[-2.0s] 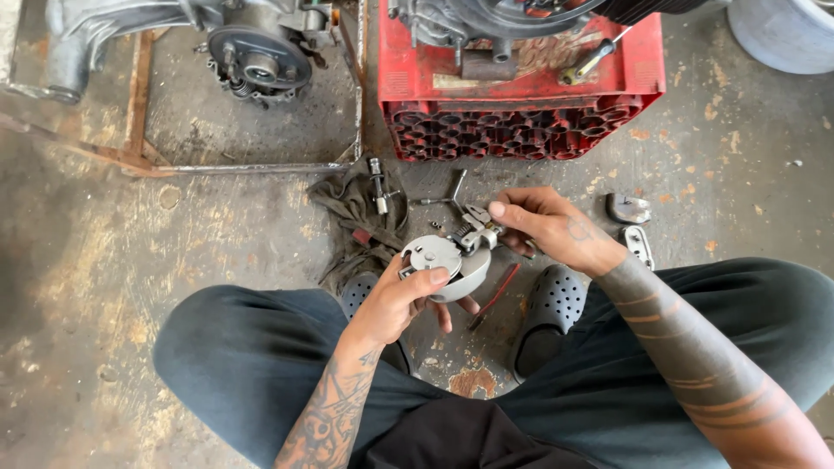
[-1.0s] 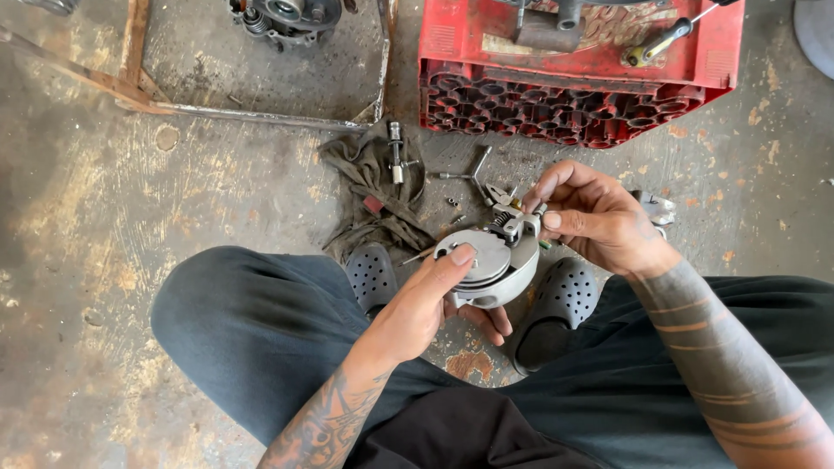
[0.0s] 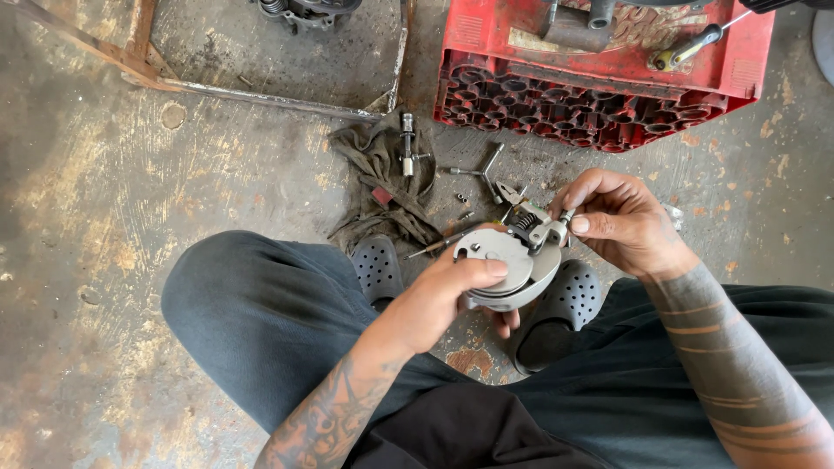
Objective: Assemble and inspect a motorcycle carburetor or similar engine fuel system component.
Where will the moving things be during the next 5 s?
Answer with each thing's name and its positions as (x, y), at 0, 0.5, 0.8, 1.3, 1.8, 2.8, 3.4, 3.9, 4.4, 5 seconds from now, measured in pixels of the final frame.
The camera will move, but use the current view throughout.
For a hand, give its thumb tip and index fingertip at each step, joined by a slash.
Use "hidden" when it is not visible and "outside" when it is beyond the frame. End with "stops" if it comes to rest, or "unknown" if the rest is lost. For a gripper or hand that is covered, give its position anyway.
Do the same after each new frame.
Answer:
silver metal gear selector assembly: (509, 261) (471, 223) (468, 218) (408, 185) (416, 181) (425, 176) (386, 176) (478, 206) (579, 238) (545, 204)
left hand: (501, 268)/(529, 255) (453, 246)/(484, 194) (482, 246)/(475, 178) (414, 187)/(393, 154) (421, 179)/(398, 148) (412, 153)/(426, 140) (387, 152)/(380, 143) (495, 186)/(480, 171) (606, 215)/(589, 208) (565, 170)/(549, 170)
right hand: (578, 224)/(576, 204) (573, 167)/(547, 138) (535, 220)/(539, 204) (534, 247)/(531, 235) (541, 221)/(547, 213) (579, 261)/(579, 253) (534, 243)/(536, 233) (573, 245)/(578, 236) (644, 274)/(648, 263) (651, 274)/(653, 267)

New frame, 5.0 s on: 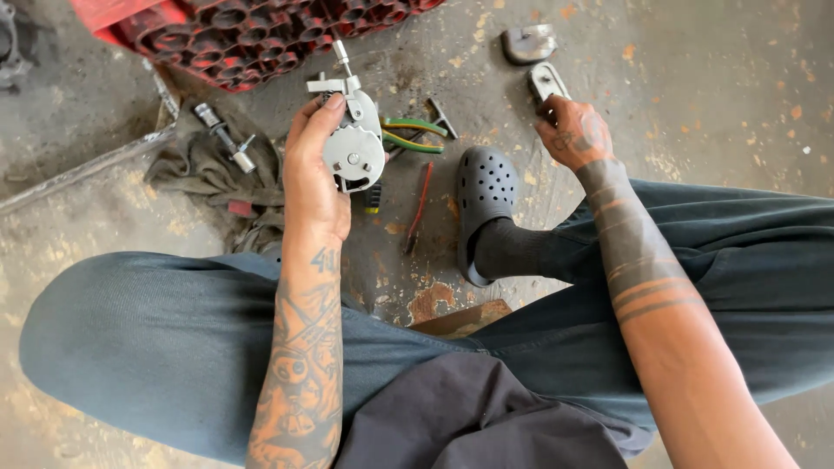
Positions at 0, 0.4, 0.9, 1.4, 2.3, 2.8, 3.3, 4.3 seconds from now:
silver metal gear selector assembly: (352, 139) (216, 201) (135, 304) (193, 258) (475, 195) (597, 148) (268, 155) (98, 363)
left hand: (335, 95)/(335, 101) (176, 176)/(176, 172) (110, 287)/(96, 284) (173, 240)/(183, 227) (481, 177)/(474, 105) (605, 108)/(614, 80) (209, 109)/(229, 77) (49, 357)/(67, 347)
right hand: (541, 125)/(542, 116) (460, 121)/(458, 112) (371, 147)/(369, 140) (361, 149)/(359, 139) (621, 64)/(621, 30) (675, 115)/(675, 98) outside (203, 238)/(206, 224)

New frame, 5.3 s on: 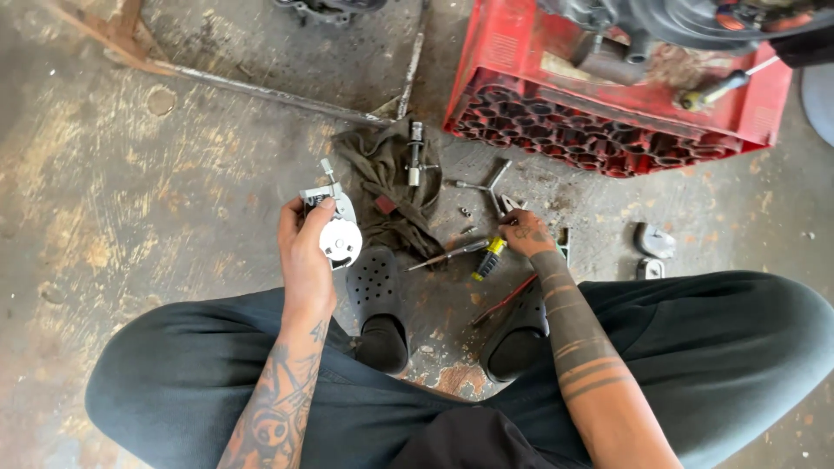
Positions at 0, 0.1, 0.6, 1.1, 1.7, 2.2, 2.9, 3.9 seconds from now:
silver metal gear selector assembly: (336, 229) (353, 229) (417, 225) (435, 213) (380, 207) (273, 221) (258, 231) (218, 226)
dirty olive rag: (388, 185) (388, 185) (388, 185) (388, 185) (388, 185) (387, 190) (372, 192) (450, 185)
left hand: (334, 200)/(323, 196) (353, 200)/(341, 195) (425, 195)/(407, 191) (452, 186)/(426, 173) (365, 186)/(359, 170) (248, 195)/(246, 192) (228, 204)/(228, 200) (178, 212)/(183, 197)
right hand: (503, 228)/(502, 224) (508, 226)/(508, 223) (527, 273)/(523, 260) (524, 262)/(520, 254) (435, 274)/(435, 248) (425, 247)/(416, 239) (330, 330)/(309, 330) (518, 171)/(505, 135)

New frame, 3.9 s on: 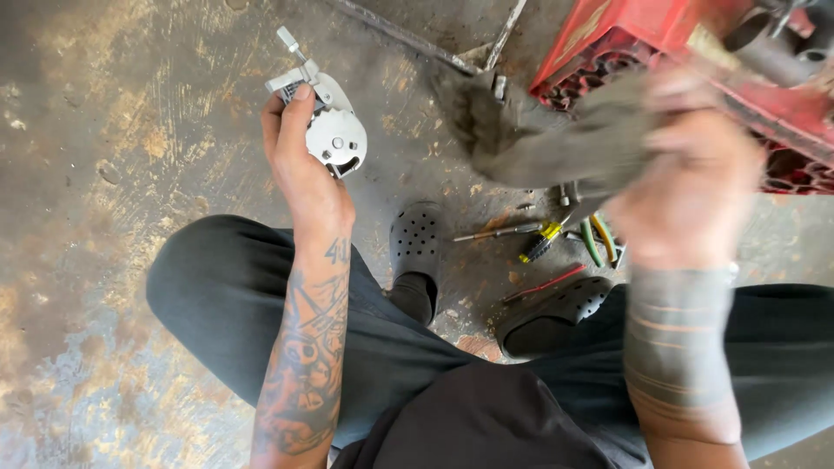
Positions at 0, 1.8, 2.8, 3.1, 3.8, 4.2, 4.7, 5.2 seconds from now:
silver metal gear selector assembly: (330, 126) (254, 158) (475, 154) (568, 157) (576, 163) (599, 170) (501, 165) (456, 179)
dirty olive rag: (560, 143) hidden (376, 171) stops
green and yellow handled pliers: (596, 234) (596, 234) (596, 234) (596, 234) (598, 217) (668, 218) (648, 238) (648, 238)
left hand: (299, 101)/(301, 88) (198, 145)/(218, 111) (473, 114)/(458, 108) (588, 115)/(562, 111) (604, 132)/(573, 115) (629, 143)/(598, 118) (513, 137)/(489, 107) (451, 150)/(438, 132)

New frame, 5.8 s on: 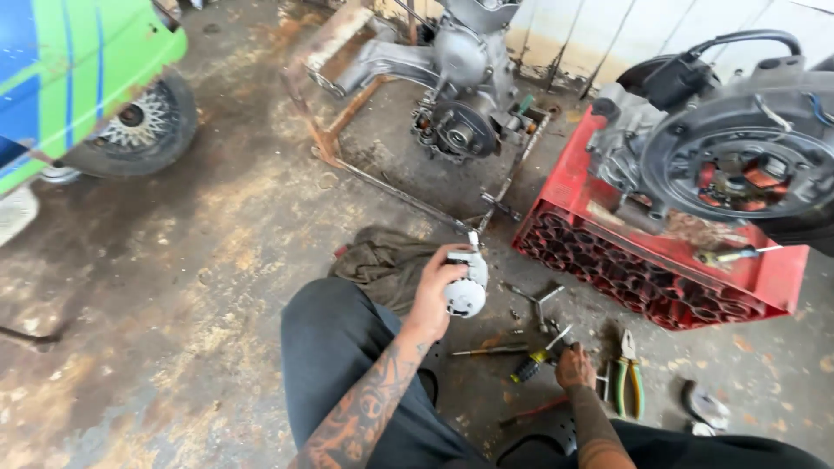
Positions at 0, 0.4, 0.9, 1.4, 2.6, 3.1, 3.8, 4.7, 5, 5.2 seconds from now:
silver metal gear selector assembly: (465, 287) (483, 286) (541, 276) (585, 292) (552, 225) (566, 274) (599, 327) (592, 336) (590, 331) (581, 324)
steel open-end wrench: (558, 331) (567, 338) (641, 350) outside (688, 224) outside outside (810, 346) (783, 330) (783, 327)
left hand: (460, 274)/(471, 251) (476, 260)/(496, 242) (528, 245)/(561, 243) (591, 263)/(601, 244) (544, 198)/(568, 186) (576, 245)/(584, 229) (629, 342)/(638, 300) (622, 347)/(633, 313) (618, 339)/(627, 306) (613, 329)/(617, 300)
right hand: (563, 364)/(564, 357) (568, 352)/(562, 346) (620, 342)/(619, 343) (741, 289)/(744, 286) (639, 219)/(626, 211) (759, 263)/(747, 262) (747, 350)/(737, 332) (726, 331)/(711, 317) (712, 319)/(695, 306) (698, 315)/(686, 305)

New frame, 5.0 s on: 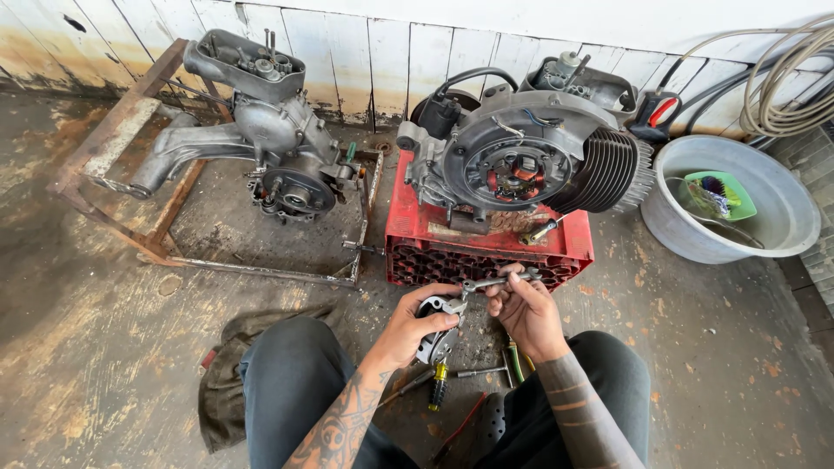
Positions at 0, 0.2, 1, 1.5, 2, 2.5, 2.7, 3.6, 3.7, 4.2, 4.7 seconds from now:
silver metal gear selector assembly: (439, 328) (433, 325) (476, 352) (439, 318) (473, 340) (450, 331) (440, 311) (436, 316) (431, 312) (469, 342) (440, 326)
steel open-end wrench: (502, 280) (499, 278) (507, 302) (500, 282) (485, 301) (509, 284) (509, 272) (504, 274) (503, 277) (507, 288) (518, 264)
left hand: (459, 325)/(459, 294) (455, 318)/(453, 292) (483, 369)/(497, 343) (454, 304)/(455, 279) (487, 357)/(493, 333) (473, 337)/(481, 306) (464, 310)/(462, 280) (459, 314)/(460, 284) (458, 306)/(456, 278) (486, 358)/(491, 328) (451, 306)/(456, 281)
right hand: (518, 276)/(506, 271) (509, 278)/(500, 273) (504, 284)/(507, 291) (512, 285)/(505, 279) (474, 300)/(478, 304) (518, 263)/(514, 272) (521, 264)/(520, 266) (523, 265)/(514, 265) (512, 277)/(509, 273) (502, 269)/(501, 279) (544, 262)/(524, 256)

